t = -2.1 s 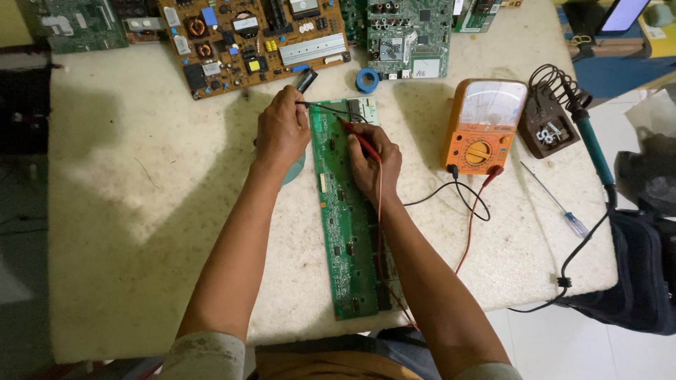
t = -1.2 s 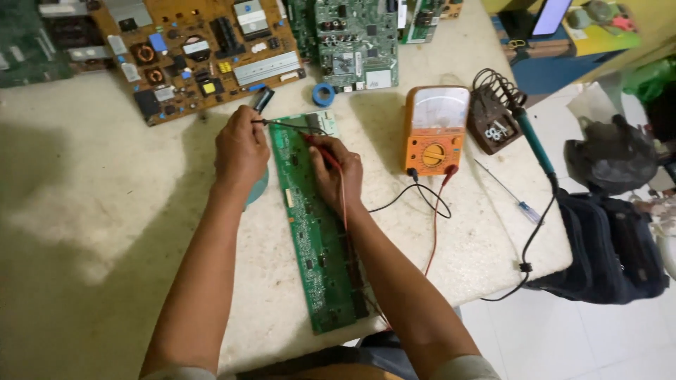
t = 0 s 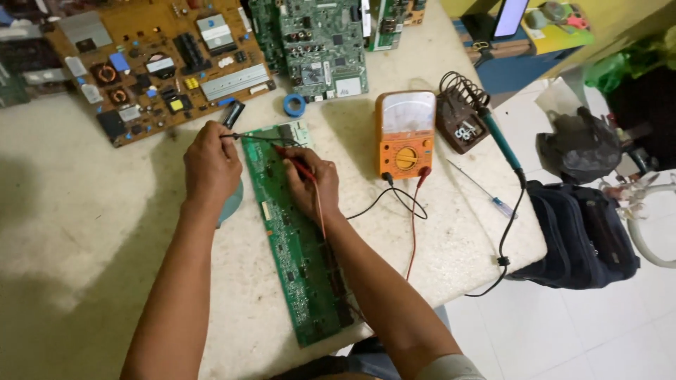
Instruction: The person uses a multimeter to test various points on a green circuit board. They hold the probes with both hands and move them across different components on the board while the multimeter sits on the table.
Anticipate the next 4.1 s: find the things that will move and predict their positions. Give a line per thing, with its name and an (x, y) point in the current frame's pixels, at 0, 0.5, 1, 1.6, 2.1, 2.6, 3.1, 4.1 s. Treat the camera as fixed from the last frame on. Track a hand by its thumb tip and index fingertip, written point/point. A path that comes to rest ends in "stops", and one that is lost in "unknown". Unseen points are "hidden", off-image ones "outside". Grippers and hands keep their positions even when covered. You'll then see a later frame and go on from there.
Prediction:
red multimeter probe: (297, 166) (297, 165) (298, 166) (298, 167) (297, 166) (322, 187) (371, 220) (352, 283)
right hand: (283, 163)/(285, 154) (284, 163)/(285, 155) (285, 162)/(287, 153) (286, 164)/(286, 155) (284, 165)/(285, 155) (310, 180)/(312, 173) (359, 219)/(367, 214) (339, 281)/(341, 275)

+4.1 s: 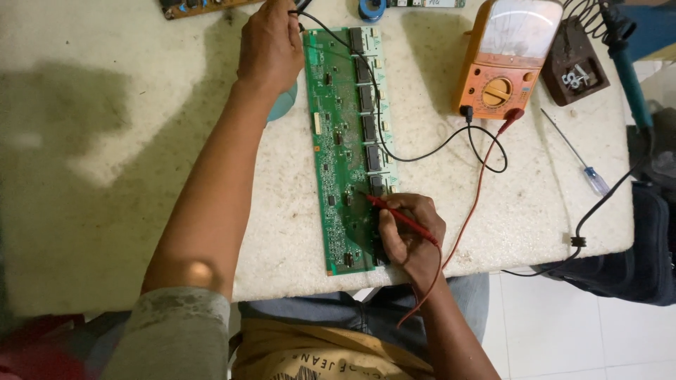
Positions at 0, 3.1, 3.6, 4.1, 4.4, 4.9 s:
red multimeter probe: (401, 216) (421, 248) (416, 248) (419, 248) stops
right hand: (387, 211)/(391, 206) (394, 246)/(403, 249) (388, 251)/(397, 250) (397, 242)/(398, 250) (400, 252)/(403, 254) (408, 260)/(404, 256)

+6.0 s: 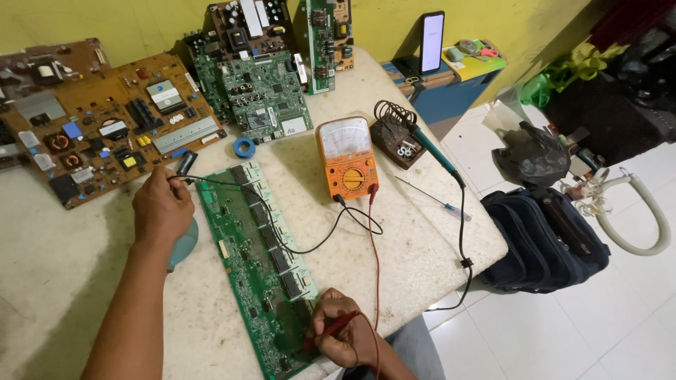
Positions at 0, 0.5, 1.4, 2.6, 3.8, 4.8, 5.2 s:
red multimeter probe: (333, 328) (331, 328) (331, 328) (335, 324) (344, 307) (257, 191) (258, 192)
black multimeter probe: (177, 177) (183, 181) (177, 175) (176, 175) (161, 178) (176, 200) (183, 202)
left hand: (175, 181)/(175, 182) (178, 190)/(177, 181) (177, 179)/(176, 179) (177, 177)/(174, 178) (170, 180)/(152, 165) (185, 206)/(166, 185) (191, 207)/(179, 195)
right hand: (327, 339)/(321, 337) (319, 339)/(319, 334) (317, 338)/(318, 338) (321, 326)/(321, 325) (332, 308)/(331, 301) (243, 196)/(249, 192) (246, 195)/(250, 190)

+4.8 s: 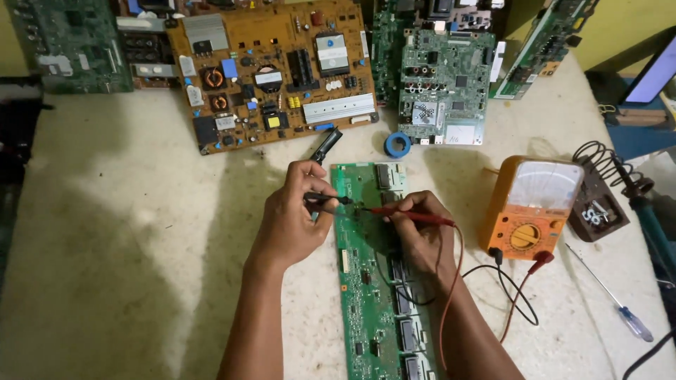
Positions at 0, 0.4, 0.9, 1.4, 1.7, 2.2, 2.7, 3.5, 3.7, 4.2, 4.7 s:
black multimeter probe: (325, 198) (330, 201) (330, 203) (331, 202) (336, 204) (343, 203) (345, 203) (340, 200) stops
left hand: (331, 206)/(321, 177) (335, 209)/(330, 194) (334, 210)/(332, 197) (333, 207)/(331, 197) (337, 207)/(336, 196) (348, 210)/(350, 204) (350, 204)/(352, 201) (344, 208)/(346, 201) stops

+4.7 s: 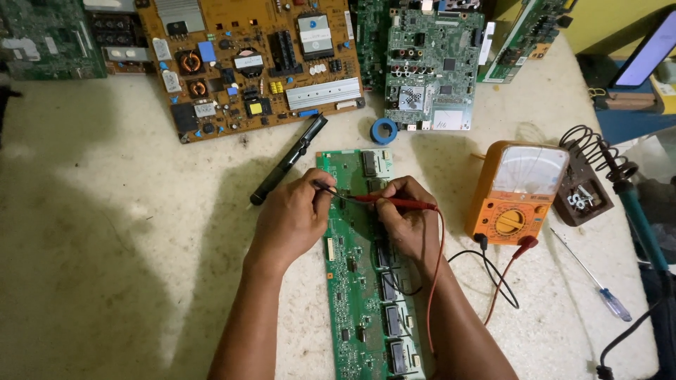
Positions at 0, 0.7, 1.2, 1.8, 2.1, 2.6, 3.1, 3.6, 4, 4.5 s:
black multimeter probe: (323, 186) (324, 189) (320, 191) (328, 188) (292, 177) (280, 176) (281, 234) (302, 203) (302, 204) (303, 198)
left hand: (328, 194)/(329, 186) (328, 193)/(332, 190) (327, 195)/(330, 192) (328, 193)/(332, 188) (300, 182)/(299, 175) (295, 178)/(292, 176) (296, 246)/(301, 238) (320, 203)/(322, 197) (317, 207)/(321, 201) (319, 201)/(320, 197)

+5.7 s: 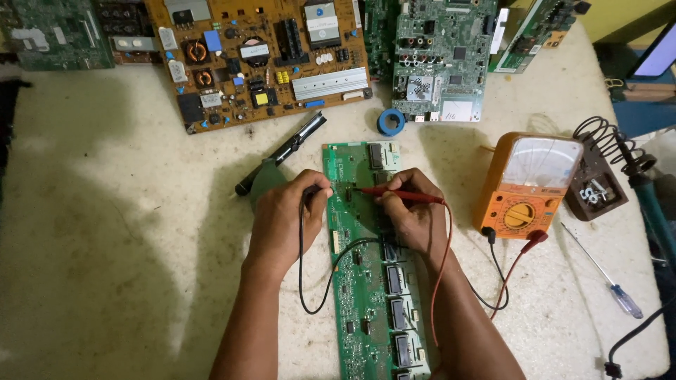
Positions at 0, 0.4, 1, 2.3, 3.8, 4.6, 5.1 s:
red multimeter probe: (402, 194) (403, 194) (403, 194) (399, 195) (405, 209) stops
right hand: (387, 195)/(391, 190) (386, 195)/(391, 188) (384, 194)/(386, 189) (386, 195)/(389, 188) (382, 213)/(386, 206) stops

